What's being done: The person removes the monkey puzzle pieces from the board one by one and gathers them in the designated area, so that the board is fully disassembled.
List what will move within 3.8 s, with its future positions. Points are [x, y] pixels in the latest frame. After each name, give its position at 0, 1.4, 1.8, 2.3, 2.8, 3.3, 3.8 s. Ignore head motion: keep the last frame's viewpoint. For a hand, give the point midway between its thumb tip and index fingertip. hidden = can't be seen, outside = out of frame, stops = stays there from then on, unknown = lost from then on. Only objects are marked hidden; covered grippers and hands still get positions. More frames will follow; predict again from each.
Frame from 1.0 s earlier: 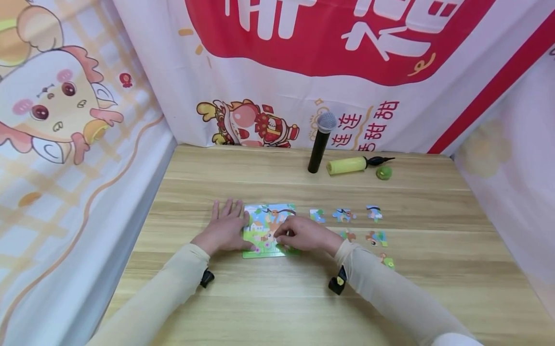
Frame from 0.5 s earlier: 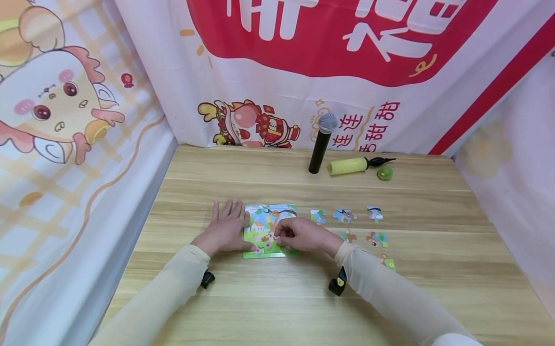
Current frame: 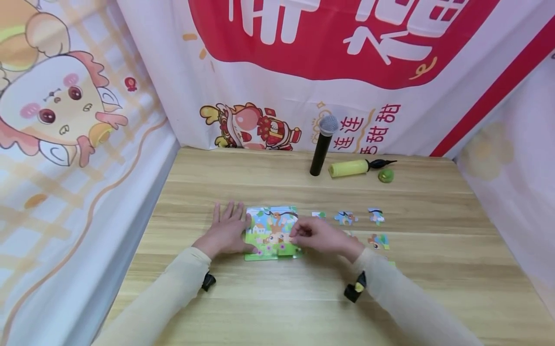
green puzzle edge piece with pink flower: [286, 247] [356, 272] stops
green puzzle corner piece with yellow and pink flowers: [253, 249] [253, 249] [253, 249] [253, 249] [253, 249] [256, 249] [289, 251]
right hand: [289, 240] [353, 254] [312, 239] [255, 234] [256, 236] [255, 236] [288, 240]

